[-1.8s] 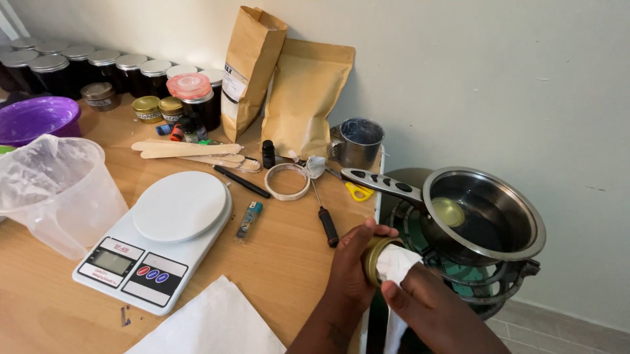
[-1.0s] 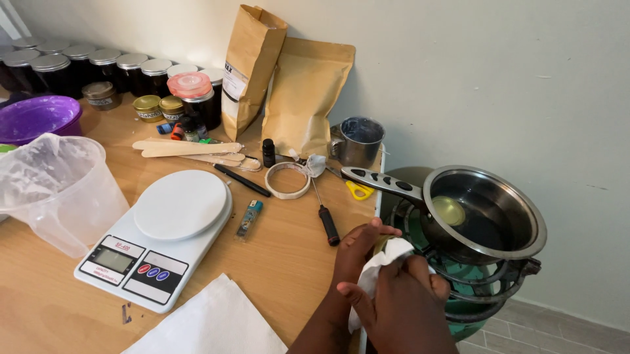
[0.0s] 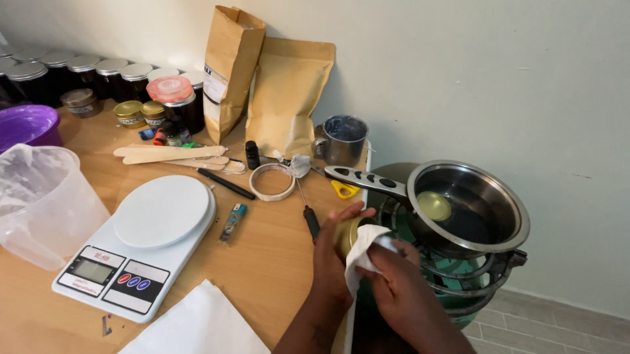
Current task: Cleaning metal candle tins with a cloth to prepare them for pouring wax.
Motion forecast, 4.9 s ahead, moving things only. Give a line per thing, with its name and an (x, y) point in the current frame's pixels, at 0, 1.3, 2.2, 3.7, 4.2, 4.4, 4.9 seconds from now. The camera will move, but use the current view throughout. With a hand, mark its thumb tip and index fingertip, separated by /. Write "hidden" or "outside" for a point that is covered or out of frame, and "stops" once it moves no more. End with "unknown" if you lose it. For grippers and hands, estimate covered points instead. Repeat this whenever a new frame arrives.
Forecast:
gold metal candle tin: (354, 239) (379, 245) (380, 245) (401, 261) (384, 239) (390, 240) (395, 250)
white wiping cloth: (366, 252) (391, 263) (403, 269) (431, 267) (388, 259) (406, 260) (419, 265)
left hand: (334, 214)/(363, 204) (356, 214)/(393, 226) (386, 238)/(384, 226) (417, 268)/(416, 249) (359, 216)/(387, 231) (384, 232)/(391, 245) (384, 238)/(398, 229)
right hand: (371, 270)/(357, 266) (414, 285)/(376, 273) (405, 261)/(394, 239) (433, 266)/(418, 246) (391, 273)/(390, 275) (402, 262)/(390, 250) (430, 246)/(419, 234)

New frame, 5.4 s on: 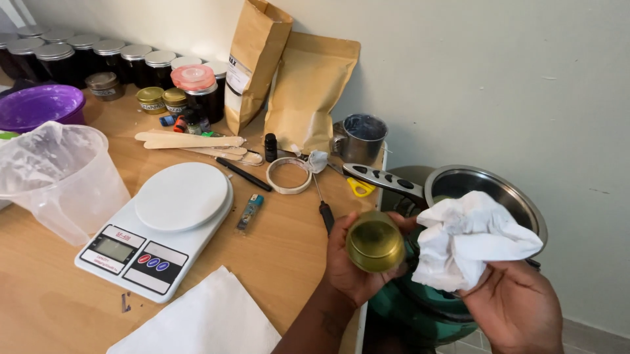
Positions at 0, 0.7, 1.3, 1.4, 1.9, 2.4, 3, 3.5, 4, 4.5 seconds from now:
gold metal candle tin: (374, 242) (378, 243) (371, 233) (375, 235) (385, 243) (379, 242) (379, 238) (399, 244) (364, 231) (370, 237)
white wiping cloth: (471, 239) (447, 241) (483, 255) (438, 256) (427, 257) (418, 253) (410, 256) (433, 268) (404, 237) (498, 235)
left hand: (355, 212)/(401, 221) (357, 211)/(407, 219) (345, 209)/(386, 211) (350, 211)/(386, 212) (371, 219)/(404, 228) (366, 223)/(391, 230) (361, 214)/(395, 224) (383, 229)/(409, 238) (345, 209)/(370, 206) (347, 210)/(383, 213)
right hand: (492, 251)/(489, 214) (516, 238)/(487, 217) (509, 242)/(530, 234) (444, 255)/(448, 256) (374, 271)/(374, 272) (372, 268)/(368, 290) (390, 261)/(369, 263) (381, 251)/(389, 306) (406, 249)/(406, 238) (534, 229)/(528, 240)

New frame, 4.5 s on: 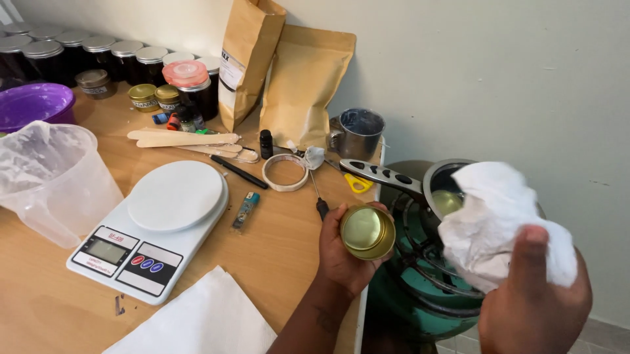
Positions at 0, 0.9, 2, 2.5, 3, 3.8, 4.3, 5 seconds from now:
gold metal candle tin: (367, 232) (381, 230) (390, 223) (387, 228) (384, 233) (369, 220) (394, 230) (385, 233)
white wiping cloth: (497, 228) (392, 248) (460, 215) (389, 224) (410, 228) (440, 252) (393, 267) (395, 270)
left hand: (343, 205)/(380, 207) (370, 227)/(387, 216) (362, 200)/(380, 199) (351, 198)/(382, 209) (367, 204)/(369, 224) (345, 199)/(357, 213) (372, 207)/(375, 234) (365, 205)/(373, 227)
right hand: (535, 222)/(529, 232) (364, 261)/(366, 288) (452, 222)/(449, 230) (389, 261)/(366, 215) (405, 233)/(406, 211) (459, 254)/(431, 229) (388, 249)/(414, 237) (396, 237)/(401, 229)

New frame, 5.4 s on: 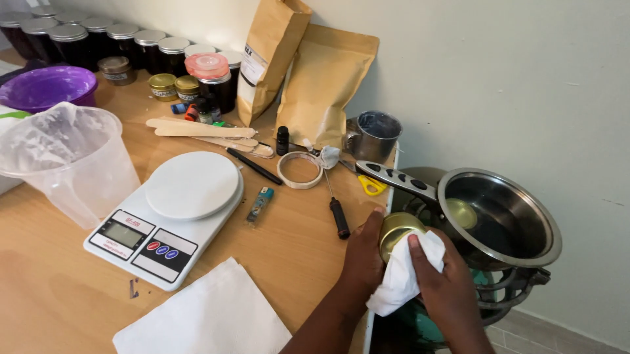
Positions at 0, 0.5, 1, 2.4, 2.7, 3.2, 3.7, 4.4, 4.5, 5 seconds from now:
gold metal candle tin: (402, 236) (390, 228) (396, 232) hidden hidden (429, 257) (427, 244) (403, 240) (400, 242) (396, 245)
white wiping cloth: (406, 272) (438, 265) (434, 292) (437, 281) (445, 254) (429, 260) (430, 244) (410, 247) stops
left hand: (383, 208)/(384, 236) (362, 207)/(371, 224) (364, 204)/(374, 226) (424, 251)/(434, 258) (434, 244)/(415, 261) (424, 238)/(421, 263) (420, 239)/(424, 257) (388, 217)/(382, 253) (385, 214)/(382, 250) (390, 218)/(384, 259)
right hand: (414, 238)/(413, 237) (447, 263)/(448, 234) (433, 259)/(424, 244) (455, 241)/(461, 249) (501, 239)/(514, 227) (452, 226)/(427, 241) (447, 231)/(427, 215) (416, 243)/(412, 218) (423, 233)/(405, 219) (408, 253)/(411, 234)

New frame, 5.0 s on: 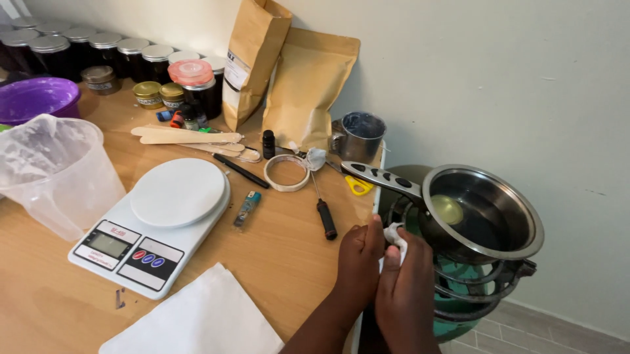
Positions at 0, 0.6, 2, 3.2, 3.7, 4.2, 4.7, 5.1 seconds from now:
gold metal candle tin: (383, 242) (378, 245) (373, 243) (398, 276) (445, 251) (410, 251) (421, 255) (403, 257)
white wiping cloth: (394, 243) (396, 251) (396, 241) (393, 251) (443, 229) (413, 220) (423, 225) (408, 225)
left hand: (376, 216)/(372, 257) (364, 210)/(365, 238) (330, 209)/(364, 218) (350, 213)/(385, 206) (413, 229)/(437, 247) (378, 214)/(371, 251) (395, 225)/(400, 212) (377, 219)/(391, 233)
right hand: (394, 249)/(397, 230) (376, 242)/(386, 237) (423, 246)/(398, 224) (422, 261)/(397, 238) (431, 253)/(466, 225) (411, 242)/(413, 226) (436, 238)/(432, 226) (397, 246)/(404, 227)

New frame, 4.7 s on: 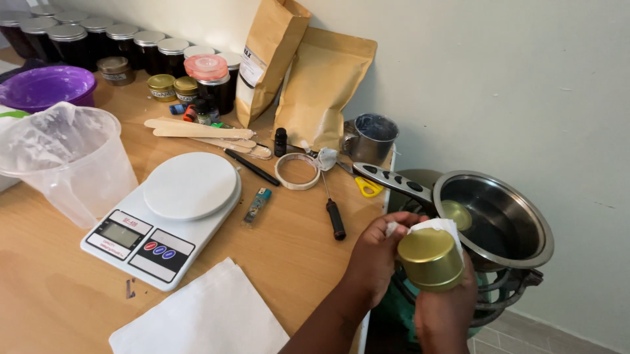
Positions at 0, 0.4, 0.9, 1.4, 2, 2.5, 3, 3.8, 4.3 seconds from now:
gold metal candle tin: (430, 259) (412, 261) (410, 260) (398, 268) (427, 251) (431, 253) (426, 251) (432, 265) (436, 258)
white wiping cloth: (433, 229) (418, 228) (409, 227) (400, 236) (440, 236) (446, 240) (448, 242) (447, 249) (428, 309)
left hand: (405, 228)/(410, 216) (388, 221)/(401, 235) (357, 214)/(385, 210) (348, 208)/(400, 217) (435, 244)/(414, 233) (439, 263)/(422, 229) (436, 251)/(411, 222) (433, 242)/(421, 245) (441, 276)/(427, 231)
right hand: (446, 242)/(443, 231) (408, 249)/(414, 230) (409, 260)/(419, 236) (392, 260)/(401, 239) (448, 247)/(449, 219) (441, 248)/(438, 235) (449, 250)/(441, 233) (463, 260)/(448, 235) (438, 265)/(432, 258)

